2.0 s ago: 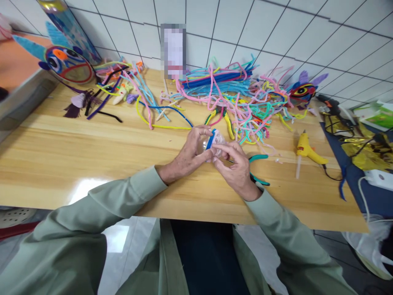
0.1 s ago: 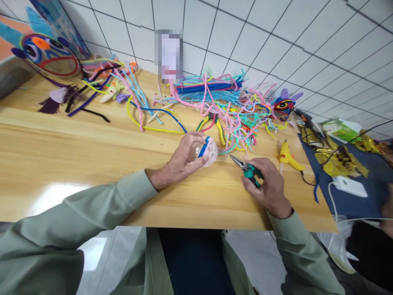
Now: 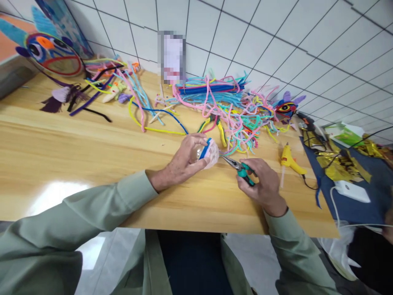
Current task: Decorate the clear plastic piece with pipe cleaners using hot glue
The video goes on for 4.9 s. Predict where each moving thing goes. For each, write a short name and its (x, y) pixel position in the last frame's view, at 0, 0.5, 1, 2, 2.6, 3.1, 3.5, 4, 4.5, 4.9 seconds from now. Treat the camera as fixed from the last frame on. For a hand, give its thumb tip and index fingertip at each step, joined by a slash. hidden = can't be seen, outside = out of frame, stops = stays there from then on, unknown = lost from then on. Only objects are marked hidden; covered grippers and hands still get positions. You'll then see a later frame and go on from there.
teal-handled needle-nose pliers: (240, 169) (227, 164) stops
right hand: (240, 174)/(238, 163) (230, 171)/(227, 159) stops

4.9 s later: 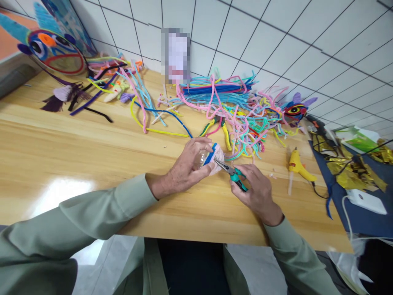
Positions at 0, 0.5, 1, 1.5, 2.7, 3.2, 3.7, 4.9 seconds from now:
left hand: (213, 165)/(214, 152) (213, 165)/(214, 152) (213, 165)/(214, 152) (213, 165)/(214, 152) (205, 158)/(207, 155) (201, 152)/(202, 151) (208, 158)/(198, 162) (148, 135)/(145, 137)

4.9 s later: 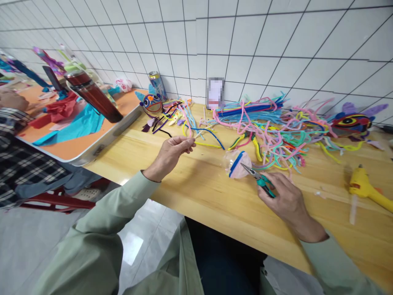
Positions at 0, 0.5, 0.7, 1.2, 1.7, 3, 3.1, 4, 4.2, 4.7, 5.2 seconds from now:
teal-handled needle-nose pliers: (260, 179) (260, 179) (261, 179) (258, 178) (259, 179) (258, 180) (259, 180) (270, 195) (274, 203) (277, 200) (277, 200)
left hand: (196, 141)/(193, 143) (175, 124)/(172, 139) (174, 122)/(169, 129) (173, 111)/(168, 122) (220, 140)/(219, 140) (241, 168)/(238, 152) (241, 168)/(239, 152) (238, 168)/(237, 154) (237, 170)/(237, 154) (236, 174)/(241, 156) (235, 172)/(240, 154)
right hand: (260, 183)/(257, 173) (260, 182)/(259, 173) (261, 182)/(259, 173) (260, 183)/(258, 174) (259, 183)/(257, 173) (259, 186)/(255, 173) (259, 186)/(255, 173) (272, 199)/(268, 185) (276, 208)/(271, 193) (285, 184)/(284, 176) (292, 178)/(291, 181)

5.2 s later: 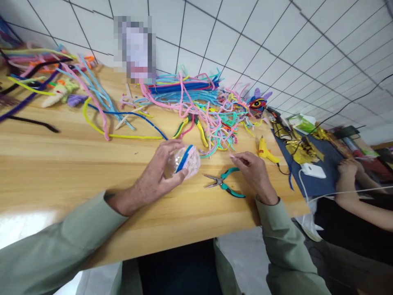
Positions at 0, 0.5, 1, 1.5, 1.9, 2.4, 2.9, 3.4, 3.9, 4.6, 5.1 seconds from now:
light pink pipe cleaner: (226, 147) (224, 134) (238, 127) (270, 155) (268, 198) (295, 205) (284, 208) (264, 210) (275, 199) (237, 182) outside
left hand: (184, 170)/(187, 147) (185, 168)/(186, 148) (175, 154)/(171, 133) (246, 204)/(250, 182) (257, 207)/(258, 203) (247, 223)/(241, 222) (230, 226)/(225, 230) (205, 231)/(200, 234) (215, 234)/(213, 238) (236, 236)/(225, 232) (183, 172)/(180, 160)
right hand: (232, 158)/(230, 160) (238, 151)/(239, 149) (262, 136)/(269, 128) (270, 171)/(267, 170) (262, 205)/(261, 208) (307, 215)/(284, 211) (311, 199)/(296, 191) (312, 187)/(296, 197) (347, 189)/(307, 187) (227, 220)/(228, 217) (358, 154)/(364, 162)

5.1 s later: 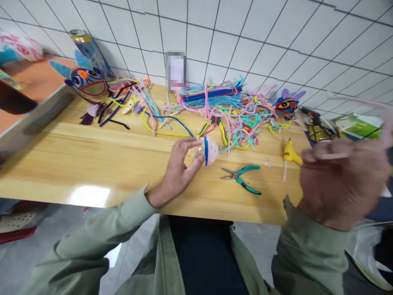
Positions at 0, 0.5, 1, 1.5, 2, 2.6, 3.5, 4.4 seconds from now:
light pink pipe cleaner: (386, 111) (227, 119) (223, 121) (224, 121) (223, 120) (224, 120) (220, 122) (218, 125)
left hand: (204, 159)/(203, 150) (208, 151)/(211, 141) (210, 152)/(210, 144) (209, 151)/(212, 143) (211, 156)/(213, 144) (210, 157)/(213, 143) (211, 156)/(213, 144) (211, 156)/(212, 147)
right hand: (338, 144)/(353, 153) (223, 141)/(223, 144) (220, 143)/(220, 145) (219, 143)/(219, 145) (217, 143)/(217, 146) (217, 143)/(218, 145) (214, 144)/(216, 147) (212, 146)/(215, 150)

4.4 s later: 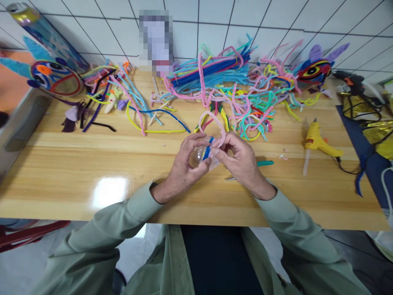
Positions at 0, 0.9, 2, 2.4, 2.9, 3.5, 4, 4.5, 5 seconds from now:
light pink pipe cleaner: (216, 117) (209, 121) (207, 122) (205, 122) (208, 123) (208, 127) (210, 126) (213, 122) (208, 129)
left hand: (209, 158)/(210, 147) (210, 157)/(209, 146) (210, 157)/(209, 146) (206, 158)/(208, 146) (208, 159)/(209, 146) (208, 165)/(213, 148) stops
right hand: (210, 147)/(214, 150) (208, 149)/(212, 145) (208, 149)/(212, 145) (207, 149)/(212, 145) (209, 147)/(211, 144) (210, 148)/(214, 147) (212, 147)/(214, 148) (211, 146)/(214, 147) (210, 148)/(211, 142)

